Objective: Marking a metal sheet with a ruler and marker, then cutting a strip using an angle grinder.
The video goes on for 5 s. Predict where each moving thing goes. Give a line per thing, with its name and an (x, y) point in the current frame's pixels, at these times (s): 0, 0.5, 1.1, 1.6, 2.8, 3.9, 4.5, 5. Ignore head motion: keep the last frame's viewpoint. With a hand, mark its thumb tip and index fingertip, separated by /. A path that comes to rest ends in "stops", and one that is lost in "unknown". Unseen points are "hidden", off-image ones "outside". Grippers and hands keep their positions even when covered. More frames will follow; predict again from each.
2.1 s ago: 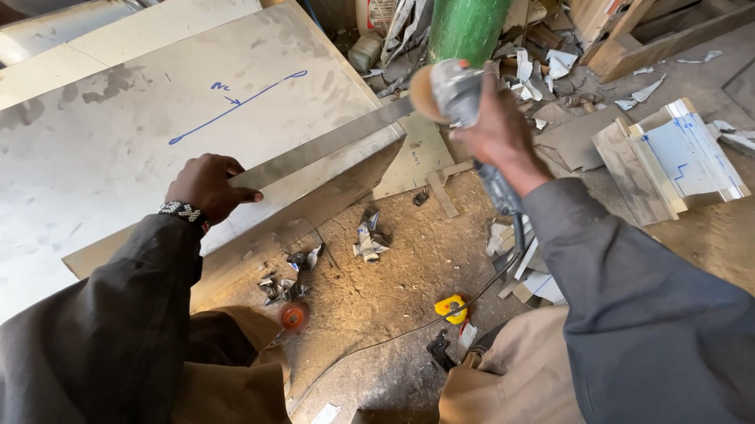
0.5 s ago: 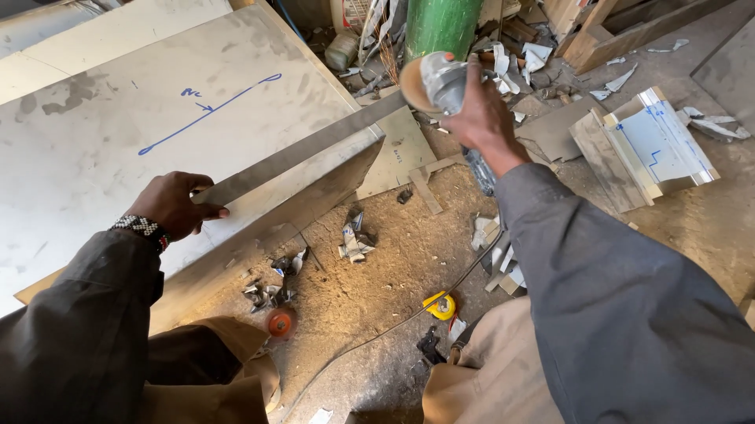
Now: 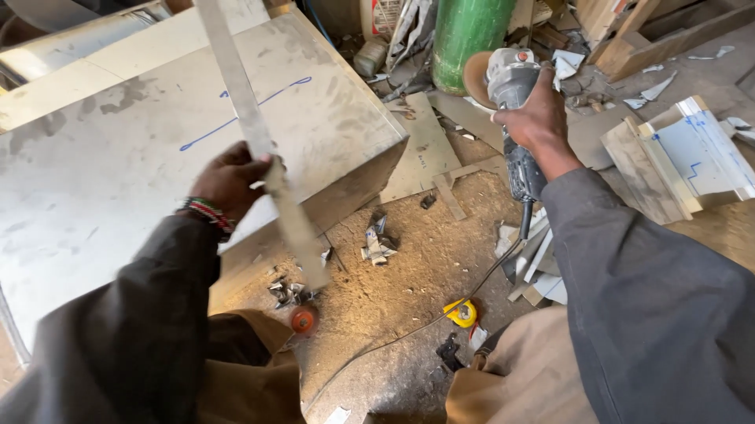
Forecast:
angle grinder: (517, 115) (516, 115) (519, 119) (501, 120) (472, 120) (480, 134) (489, 139) (482, 147)
long narrow metal strip: (257, 135) (267, 141) (262, 171) (266, 179) (254, 173) (250, 189) stops
left hand: (267, 162)/(271, 149) (334, 144)/(333, 153) (284, 177)/(262, 151) (290, 183)/(270, 163) (288, 168)/(283, 165) (272, 187)/(262, 177) stops
right hand: (494, 115)/(544, 68) (491, 115)/(538, 67) (496, 117)/(546, 64) (474, 122)/(526, 59) (454, 131)/(492, 58) (460, 137)/(497, 80) (469, 141)/(512, 86) (463, 152)/(496, 94)

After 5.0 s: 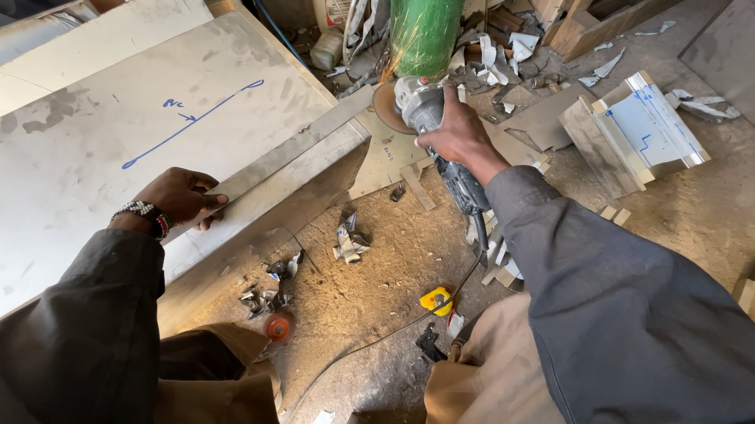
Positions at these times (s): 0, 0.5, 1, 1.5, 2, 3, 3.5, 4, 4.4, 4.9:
angle grinder: (439, 137) (447, 128) (435, 133) (460, 127) (459, 148) (449, 151) (416, 118) (360, 122) (388, 135) (435, 202)
long narrow metal strip: (203, 204) (206, 200) (207, 199) (201, 197) (202, 196) (191, 164) (177, 192) (187, 188) stops
left hand: (226, 197)/(213, 188) (226, 198)/(212, 188) (225, 196)/(214, 186) (214, 193)/(203, 184) (210, 193)/(203, 211) (197, 175)/(192, 157) (220, 138)/(212, 132) (400, 156)/(384, 158) (425, 161)/(402, 166) (444, 238)/(428, 234)
right hand: (420, 144)/(448, 82) (428, 131)/(457, 70) (420, 140)/(445, 74) (439, 121)/(454, 88) (445, 137)/(434, 128) (430, 145)/(437, 123) (409, 87)/(397, 91) (354, 171)/(396, 143) (381, 214)/(415, 186) (449, 204)/(444, 176)

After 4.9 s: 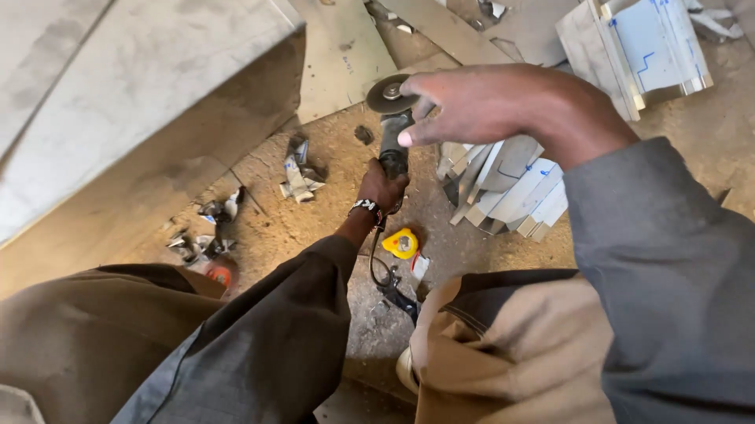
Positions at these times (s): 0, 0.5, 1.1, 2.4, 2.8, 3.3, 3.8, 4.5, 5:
angle grinder: (394, 132) (427, 137) (397, 146) stops
long narrow metal strip: (41, 88) (41, 88) (41, 88) (310, 255) (277, 251) (269, 259) (265, 246) (216, 87) outside
left hand: (405, 178)/(386, 171) (417, 186)/(405, 168) (384, 198)/(380, 196) (329, 240)/(330, 241) (327, 242)/(334, 249) (316, 247)/(322, 250) (321, 241)/(329, 242) (112, 125)/(149, 106) outside
right hand: (406, 141)/(403, 97) (434, 161)/(427, 119) (413, 166)/(416, 135) (310, 178)/(312, 181) (304, 206)/(304, 202) (310, 202)/(312, 196) (315, 189)/(317, 187) unknown

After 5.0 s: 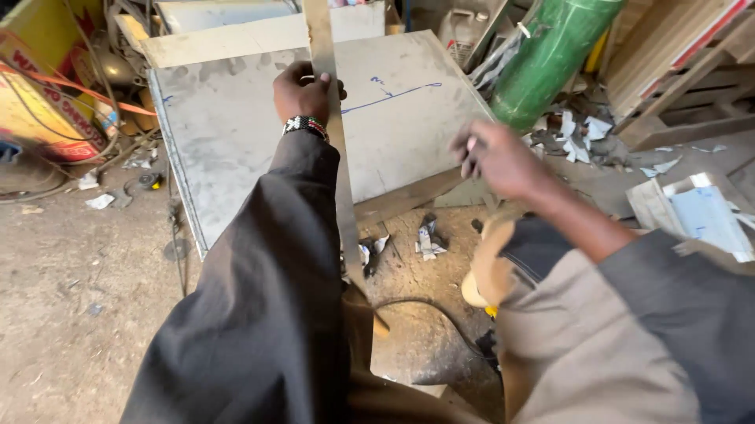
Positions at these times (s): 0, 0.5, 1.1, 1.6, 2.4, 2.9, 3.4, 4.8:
long narrow metal strip: (335, 124) (370, 152) (378, 139) (382, 133) (369, 126) (372, 122) (374, 120) (372, 144)
left hand: (325, 77)/(326, 73) (316, 102)/(305, 97) (331, 111)/(309, 77) (337, 96)/(327, 81) (323, 63)/(306, 29) (332, 77)/(319, 51) stops
right hand: (473, 148)/(454, 155) (389, 210)/(391, 223) (396, 191)/(386, 204) (402, 176)/(399, 210) (400, 194)/(387, 212) (400, 197)/(387, 212) (402, 201)/(392, 214) (397, 207)/(394, 205)

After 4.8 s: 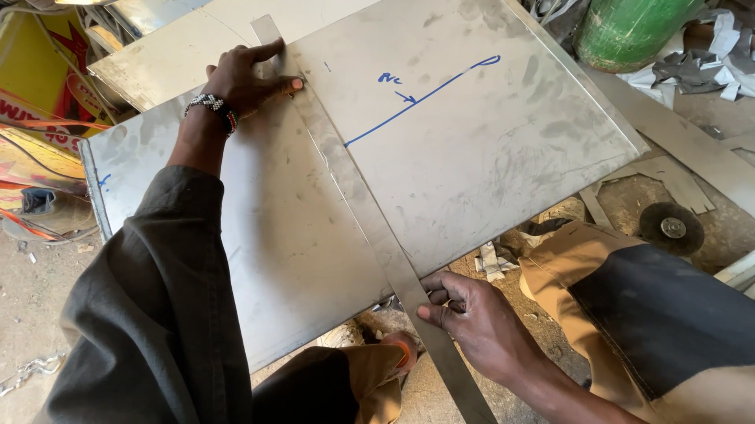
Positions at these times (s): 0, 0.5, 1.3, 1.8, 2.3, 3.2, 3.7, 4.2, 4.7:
left hand: (303, 83)/(283, 43) (303, 82)/(284, 39) (305, 83)/(287, 51) (307, 91)/(289, 49) (308, 97)/(288, 44) stops
right hand: (414, 309)/(414, 290) (408, 308)/(408, 307) (410, 306)/(422, 306) (412, 308)/(422, 310) (411, 306)/(420, 311) (413, 304)/(422, 315) (410, 298)/(423, 315) (411, 289)/(427, 282) (422, 294)/(417, 249)

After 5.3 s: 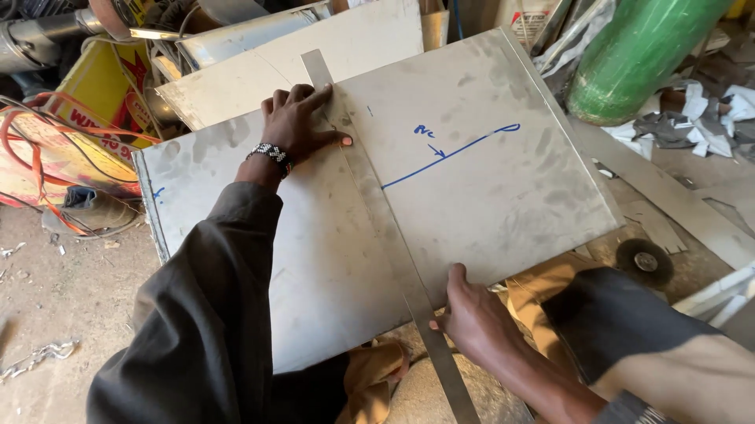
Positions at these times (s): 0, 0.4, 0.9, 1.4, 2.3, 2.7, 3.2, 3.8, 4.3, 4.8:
left hand: (351, 143)/(333, 88) (351, 144)/(331, 82) (353, 141)/(328, 88) (360, 139)/(334, 95) (349, 142)/(324, 98) (346, 141)/(322, 95) (342, 145)/(321, 101) (343, 144)/(320, 93) stops
right hand: (434, 319)/(451, 297) (433, 331)/(459, 322) (430, 327)/(451, 308) (428, 308)/(447, 311) (430, 320)/(457, 301) (416, 304)/(453, 300) (414, 308)/(444, 302) (412, 309)/(443, 303) (411, 307)/(441, 304) (423, 292)/(437, 298)

